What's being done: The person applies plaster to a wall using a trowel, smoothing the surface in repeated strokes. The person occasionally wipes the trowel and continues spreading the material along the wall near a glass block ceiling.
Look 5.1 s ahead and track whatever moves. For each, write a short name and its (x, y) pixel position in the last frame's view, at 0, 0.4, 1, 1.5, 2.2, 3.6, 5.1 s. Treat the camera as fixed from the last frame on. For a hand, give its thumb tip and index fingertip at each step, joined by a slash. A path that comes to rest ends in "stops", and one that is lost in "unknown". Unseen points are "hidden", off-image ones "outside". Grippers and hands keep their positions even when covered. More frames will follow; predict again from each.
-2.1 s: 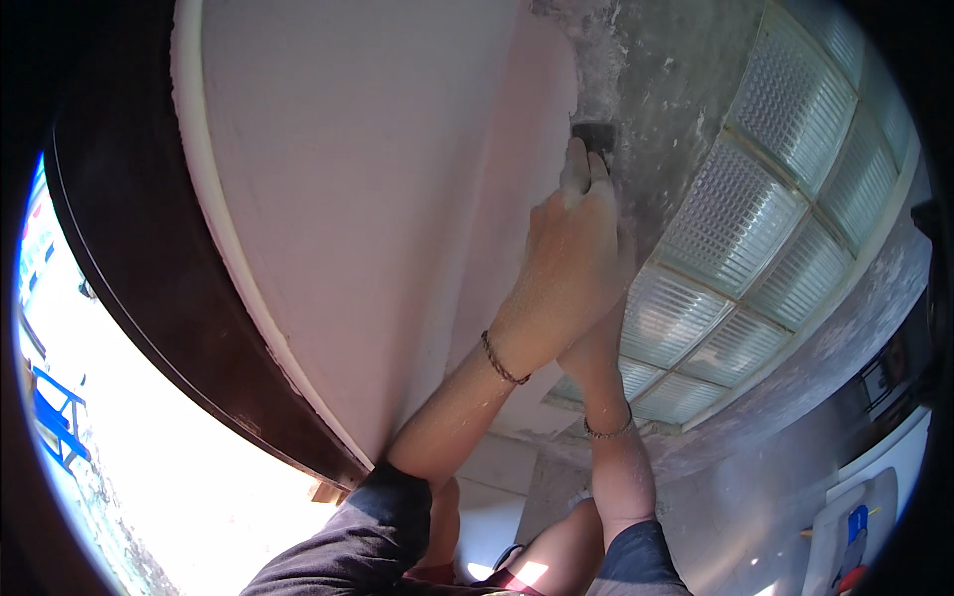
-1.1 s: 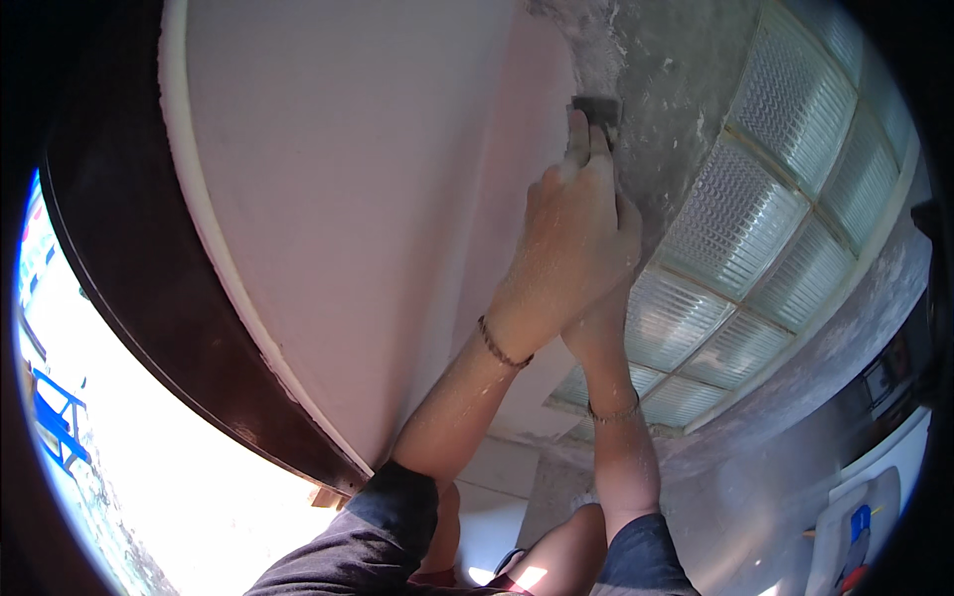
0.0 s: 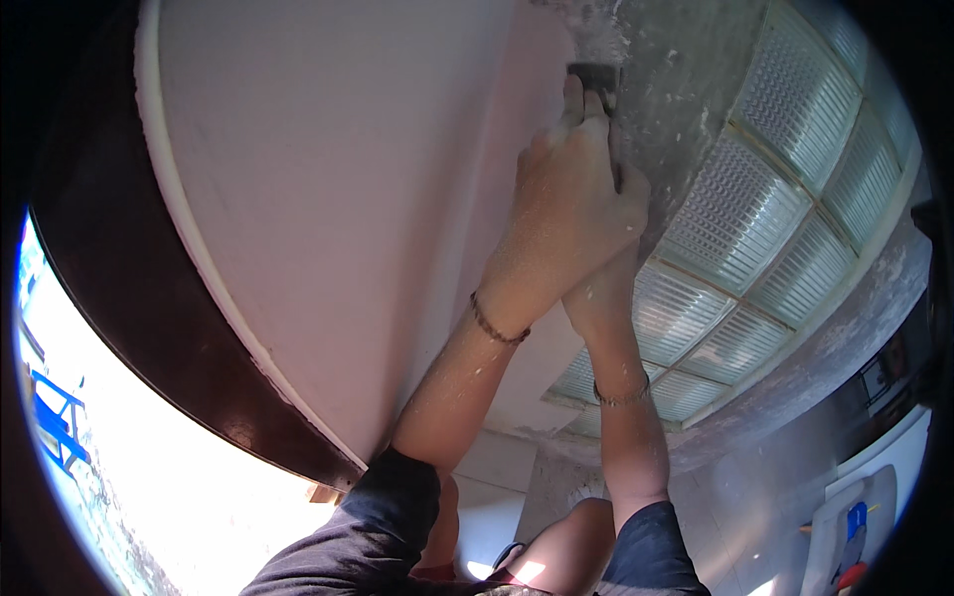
metal scraper trowel with yellow handle: (605, 98) (609, 122) (609, 108) (610, 88) (611, 68) (601, 143) (605, 119)
left hand: (625, 179)/(594, 155) (628, 184)/(599, 163) (631, 184)/(596, 161) (639, 167)/(599, 147) (652, 147)/(602, 126) (631, 223)/(575, 139) (644, 191)/(590, 147)
right hand: (539, 229)/(583, 177) (539, 233)/(591, 182) (551, 227)/(580, 180) (552, 211)/(575, 172) (556, 182)/(576, 145) (542, 252)/(587, 185) (556, 221)/(582, 179)

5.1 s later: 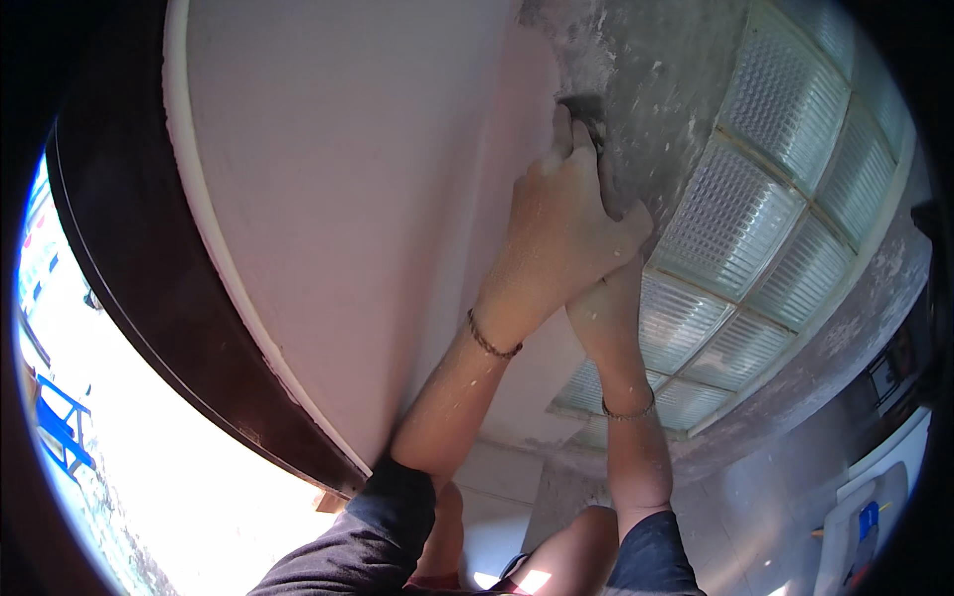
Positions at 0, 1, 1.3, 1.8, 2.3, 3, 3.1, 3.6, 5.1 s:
metal scraper trowel with yellow handle: (595, 134) (596, 126) (596, 113) (594, 97) (593, 83) (690, 244) (668, 252) (613, 258) (576, 323)
left hand: (635, 201)/(582, 161) (637, 193)/(579, 144) (640, 192)/(584, 149) (640, 168)/(585, 139) (642, 155)/(587, 119) (583, 217)/(567, 160) (563, 208)/(549, 156) (574, 221)/(593, 249) (556, 291)/(586, 303)
right hand: (551, 234)/(575, 192) (557, 231)/(562, 206) (553, 219)/(564, 197) (555, 204)/(566, 184) (567, 204)/(576, 170) (684, 284)/(699, 239) (671, 290)/(687, 241) (616, 297)/(632, 237) (578, 360)/(591, 327)

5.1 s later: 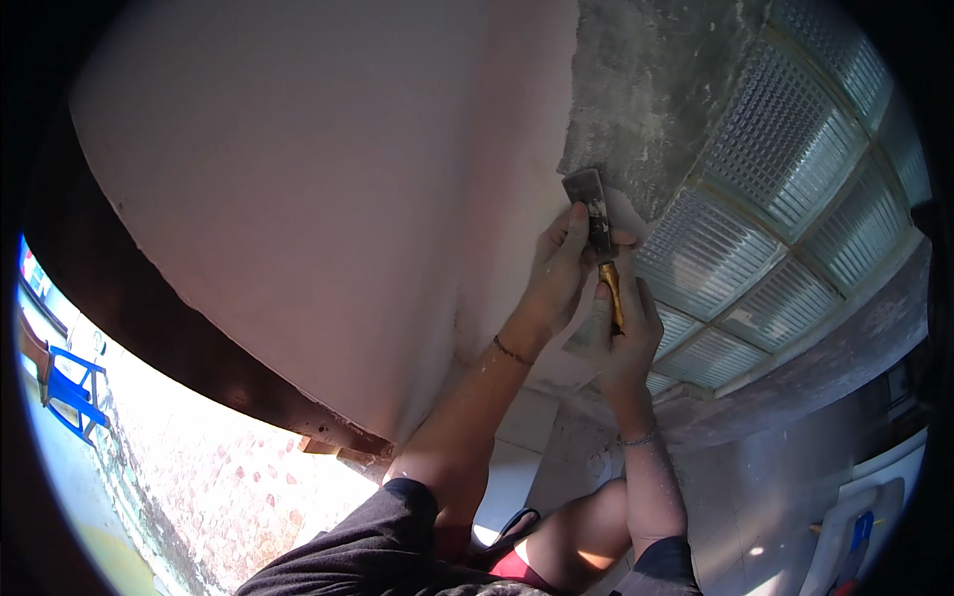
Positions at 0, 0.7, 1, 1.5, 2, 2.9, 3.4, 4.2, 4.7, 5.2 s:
metal scraper trowel with yellow handle: (601, 241) (600, 223) (599, 219) (589, 207) (585, 202) (561, 186) (583, 229) (581, 221) (581, 219) (580, 212)
left hand: (576, 198)/(614, 217) (577, 198)/(627, 248) (573, 194)/(623, 248) (559, 187)/(615, 237) (561, 181)/(614, 239) (530, 161)/(589, 215) (565, 219)/(600, 254) (565, 205)/(593, 249) stops
right hand: (601, 288)/(619, 249) (600, 285)/(609, 242) (595, 282)/(605, 235) (587, 279)/(595, 230) (584, 272)/(594, 220) (563, 255)/(569, 210) (564, 294)/(587, 249) (542, 296)/(581, 243) (543, 295)/(579, 239) (536, 293)/(582, 238)

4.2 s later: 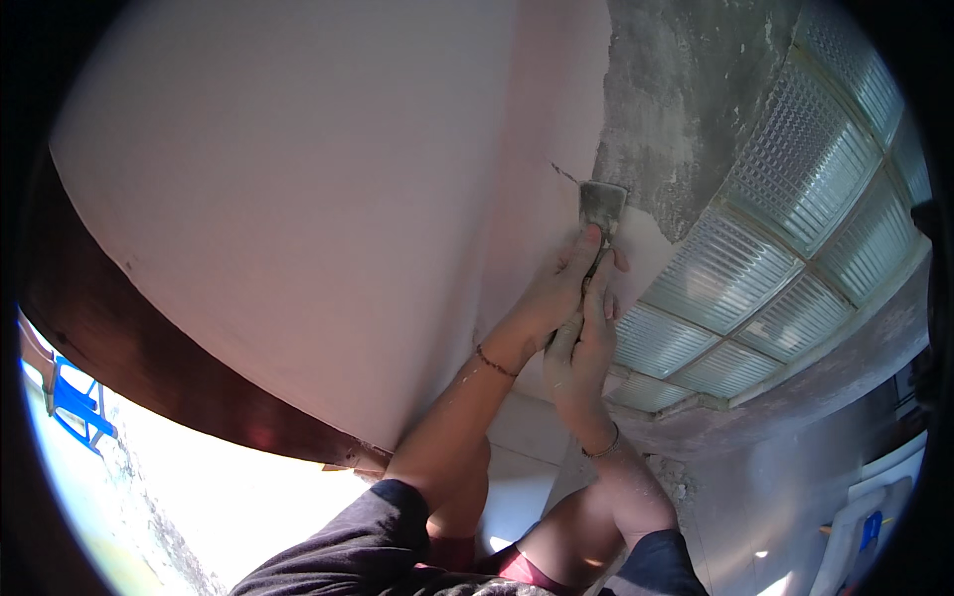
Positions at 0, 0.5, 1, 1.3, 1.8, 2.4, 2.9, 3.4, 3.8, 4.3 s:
metal scraper trowel with yellow handle: (605, 240) (605, 238) (605, 231) (603, 242) (608, 234) (607, 230) (606, 230) (611, 220) (609, 224) (613, 215)
left hand: (590, 225)/(617, 268) (592, 223)/(617, 269) (589, 220)/(612, 265) (593, 223)/(611, 269) (593, 216)/(612, 259) (596, 215)/(612, 263) (593, 215)/(613, 262) (599, 208)/(616, 252) (598, 201)/(617, 253) (607, 181)/(621, 238)
right hand: (566, 315)/(604, 261) (568, 315)/(602, 258) (560, 313)/(606, 257) (559, 315)/(600, 257) (563, 311)/(606, 251) (562, 308)/(604, 249) (561, 308)/(602, 253) (567, 300)/(610, 240) (564, 300)/(608, 235) (571, 288)/(610, 224)

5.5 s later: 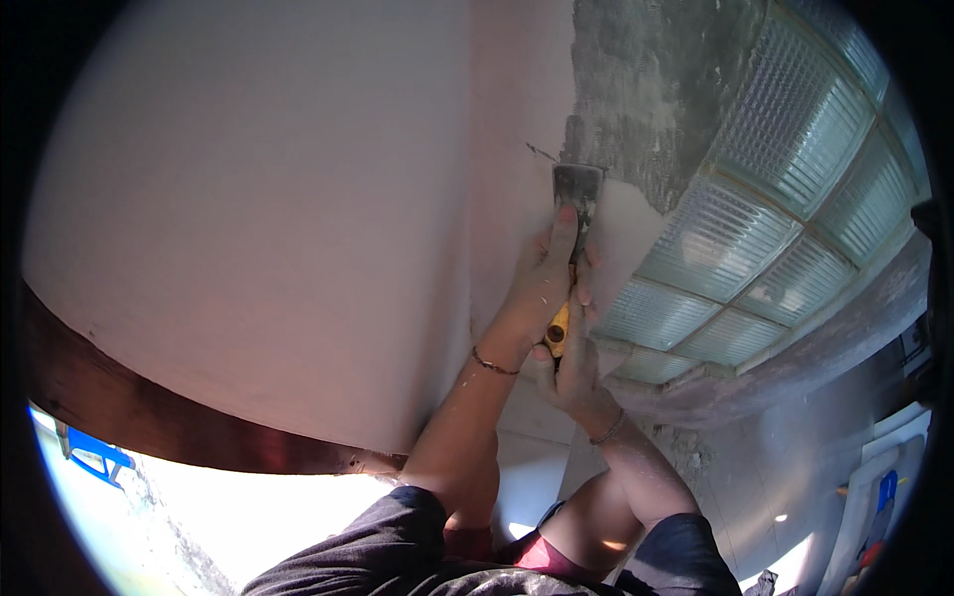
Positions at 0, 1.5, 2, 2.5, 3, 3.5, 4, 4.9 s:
metal scraper trowel with yellow handle: (581, 238) (574, 227) (573, 224) (586, 207) (576, 222) (577, 217) (581, 209) (586, 197)
left hand: (563, 200)/(588, 265) (568, 183)/(585, 252) (569, 178)/(585, 244) (580, 161)/(594, 231) (568, 183)/(583, 252) (570, 175)/(583, 243) (574, 167)/(587, 239) (579, 147)/(593, 221)
right hand: (532, 349)/(575, 287) (513, 341)/(555, 278) (509, 339)/(548, 275) (518, 329)/(568, 261) (510, 342)/(551, 276) (510, 336)/(557, 269) (512, 330)/(560, 261) (515, 314)/(562, 246)

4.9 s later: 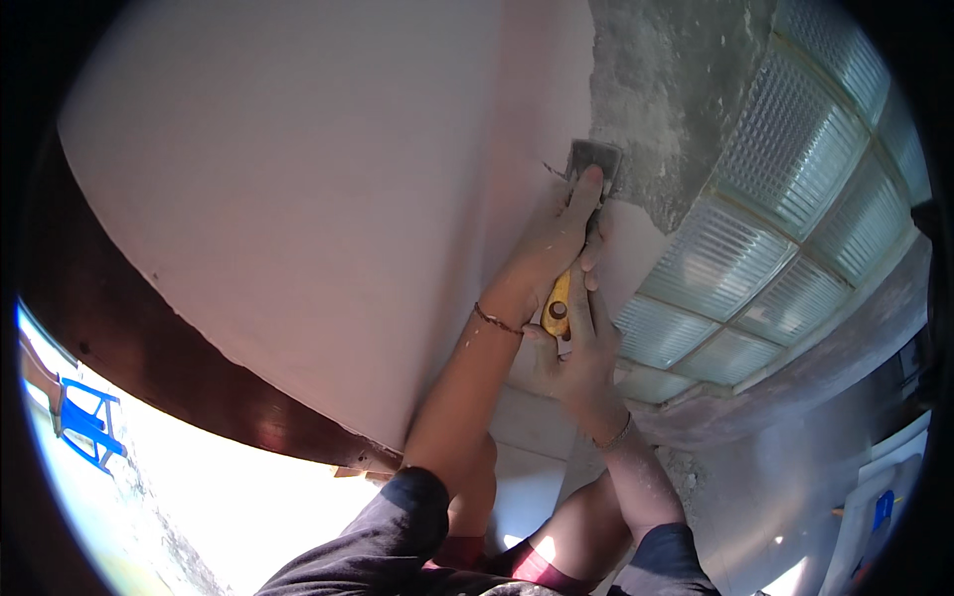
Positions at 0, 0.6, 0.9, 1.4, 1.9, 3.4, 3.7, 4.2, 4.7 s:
metal scraper trowel with yellow handle: (596, 216) (598, 233) (597, 226) (596, 210) (593, 212) (593, 213) (595, 210) (600, 190) (609, 167)
left hand: (592, 169)/(601, 238) (590, 191)/(616, 240) (588, 203)/(609, 246) (591, 198)/(606, 243) (589, 193)/(601, 241) (589, 192)/(604, 241) (586, 193)/(598, 241) (595, 175)/(606, 226) (599, 154)/(611, 206)
right hand: (525, 324)/(572, 261) (532, 335)/(583, 275) (535, 332)/(578, 275) (528, 328)/(563, 273) (526, 332)/(562, 274) (529, 334)/(561, 277) (524, 332)/(558, 276) (535, 315)/(565, 265) (542, 298)/(574, 244)

